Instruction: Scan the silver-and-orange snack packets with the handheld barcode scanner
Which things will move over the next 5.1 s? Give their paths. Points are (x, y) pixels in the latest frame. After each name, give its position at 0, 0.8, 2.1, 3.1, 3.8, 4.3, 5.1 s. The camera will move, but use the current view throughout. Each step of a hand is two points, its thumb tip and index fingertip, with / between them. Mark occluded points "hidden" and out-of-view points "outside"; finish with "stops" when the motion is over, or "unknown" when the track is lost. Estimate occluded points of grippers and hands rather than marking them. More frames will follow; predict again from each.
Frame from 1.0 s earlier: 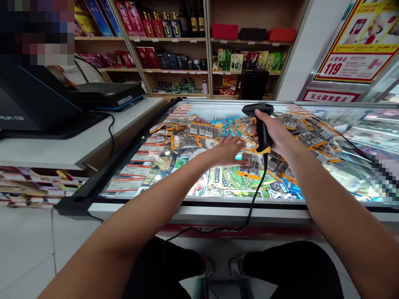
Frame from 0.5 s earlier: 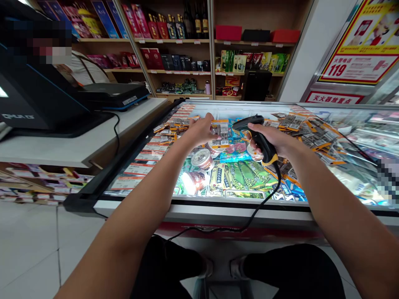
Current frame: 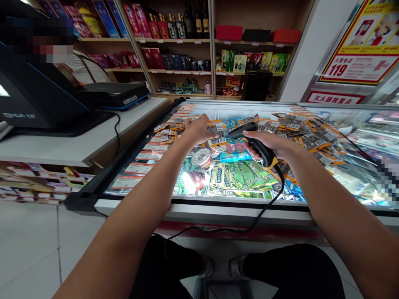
black and yellow barcode scanner: (254, 141) (254, 141) (265, 133) (262, 137) (259, 134) (255, 140) (256, 140)
silver-and-orange snack packet: hidden hidden (210, 133) (222, 142) (213, 135) hidden hidden
left hand: (218, 136)/(209, 123) (214, 140)/(215, 132) (209, 134)/(213, 123) (213, 148)/(225, 130) (204, 136)/(210, 121) (223, 140)/(229, 134) (231, 148)/(224, 132)
right hand: (243, 132)/(250, 148) (243, 138)/(249, 146) (253, 128)/(258, 138) (253, 132)/(258, 142) (251, 131)/(253, 139) (247, 138)/(246, 141) (247, 133)/(250, 145)

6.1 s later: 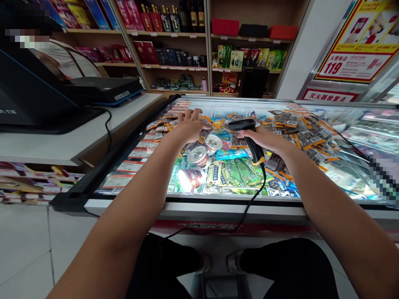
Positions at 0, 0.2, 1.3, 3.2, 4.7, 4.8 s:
black and yellow barcode scanner: (249, 137) (248, 138) (245, 137) hidden (261, 127) (260, 129)
silver-and-orange snack packet: (239, 141) (239, 141) (228, 138) hidden hidden hidden
left hand: (204, 135)/(210, 124) (212, 133)/(210, 128) (229, 144)/(225, 141) (228, 141)/(233, 131) (206, 138)/(213, 137) (202, 139)/(210, 138)
right hand: (241, 133)/(241, 140) (240, 135)/(239, 141) (237, 130)/(234, 137) unknown

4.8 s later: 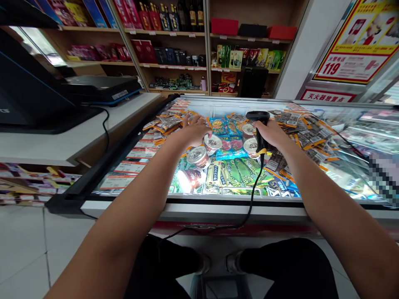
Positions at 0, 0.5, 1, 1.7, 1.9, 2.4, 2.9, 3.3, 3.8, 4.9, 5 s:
black and yellow barcode scanner: (260, 129) (253, 127) (258, 132) (254, 142) (256, 137) (252, 131) (256, 138) (257, 141) (265, 127) (259, 134) (260, 132)
silver-and-orange snack packet: hidden hidden (236, 139) (223, 137) hidden hidden hidden hidden hidden hidden hidden
silver-and-orange snack packet: hidden hidden hidden hidden hidden (240, 154) (231, 141) (224, 137) hidden hidden hidden
left hand: (202, 139)/(210, 138) (224, 141)/(231, 134) (227, 146)/(230, 140) (225, 142)/(221, 133) (226, 144)/(229, 134) (227, 145)/(230, 137) (230, 143)/(225, 138) (222, 138)/(218, 134) (229, 145)/(232, 140) stops
right hand: (254, 123)/(258, 132) (249, 119)/(245, 127) (249, 127)/(252, 132) (242, 134)/(248, 143) (247, 130)/(249, 140) (246, 123)/(247, 132) (246, 129)/(247, 138) (247, 133)/(249, 143) (256, 120)/(258, 128) (249, 126)/(250, 135) (252, 125)/(253, 135)

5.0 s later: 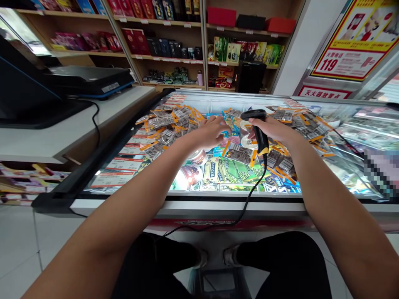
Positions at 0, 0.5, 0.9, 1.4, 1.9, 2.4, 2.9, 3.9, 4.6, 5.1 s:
black and yellow barcode scanner: (258, 128) (264, 137) (264, 137) (263, 135) (256, 133) (258, 127) (251, 129) (257, 137) (264, 123) (259, 128)
silver-and-orange snack packet: (238, 153) (226, 142) (222, 140) (219, 139) hidden hidden hidden hidden hidden hidden
silver-and-orange snack packet: hidden hidden hidden hidden hidden hidden (238, 144) (220, 131) hidden hidden
left hand: (227, 142)/(232, 137) (222, 152)/(229, 136) (216, 148)/(225, 135) (213, 148)/(222, 133) (212, 127)/(207, 114) (227, 143)/(231, 130) (242, 155)/(241, 135) (224, 140)/(221, 118) (218, 137)/(217, 131) (210, 130)/(206, 119)
right hand: (250, 121)/(251, 130) (257, 134)/(265, 145) (257, 139)/(266, 148) (256, 137)/(261, 143) (249, 134)/(249, 132) (248, 118)/(248, 127) (245, 119)/(244, 131) (247, 129)/(253, 143) (257, 115)/(259, 126) (254, 120)/(258, 131)

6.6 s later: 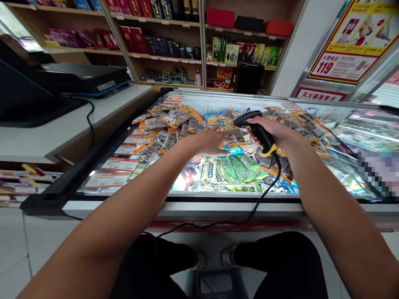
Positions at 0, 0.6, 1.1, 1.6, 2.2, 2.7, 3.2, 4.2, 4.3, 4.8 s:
black and yellow barcode scanner: (257, 130) (260, 123) (264, 118) (266, 119) (259, 124) (257, 126) (265, 118) (263, 121) (262, 122) (258, 129)
silver-and-orange snack packet: hidden hidden hidden hidden hidden hidden hidden (247, 143) (241, 139) (240, 137)
left hand: (229, 154)/(236, 141) (238, 153)/(246, 141) (214, 138)/(208, 139) (238, 129)/(233, 114) (244, 147)/(240, 132) (245, 146)/(240, 132) (237, 143)/(224, 133) (250, 153)/(246, 136) (246, 150)/(239, 131) (242, 145)/(235, 120)
right hand: (249, 121)/(250, 130) (253, 112)/(253, 121) (258, 107)/(256, 116) (259, 109)/(260, 117) (253, 110)/(250, 125) (250, 113)/(249, 127) (262, 100)/(255, 114) unknown

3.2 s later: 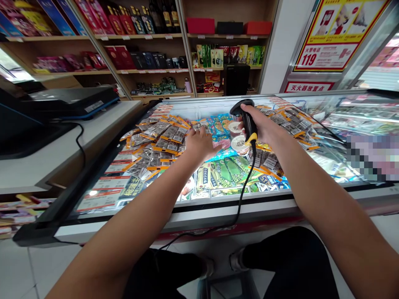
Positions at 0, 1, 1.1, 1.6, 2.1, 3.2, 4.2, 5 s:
black and yellow barcode scanner: (247, 120) (245, 123) (245, 124) (241, 131) (241, 132) (248, 117) (252, 114) (241, 127)
silver-and-orange snack packet: hidden (234, 146) (229, 142) (228, 141) (228, 143) hidden hidden hidden
left hand: (225, 147)/(213, 138) (238, 156)/(233, 138) (234, 153)/(226, 135) (230, 149)/(220, 124) (229, 149)/(221, 121) (214, 141)/(214, 128) (234, 162)/(237, 149) (237, 159)/(232, 144)

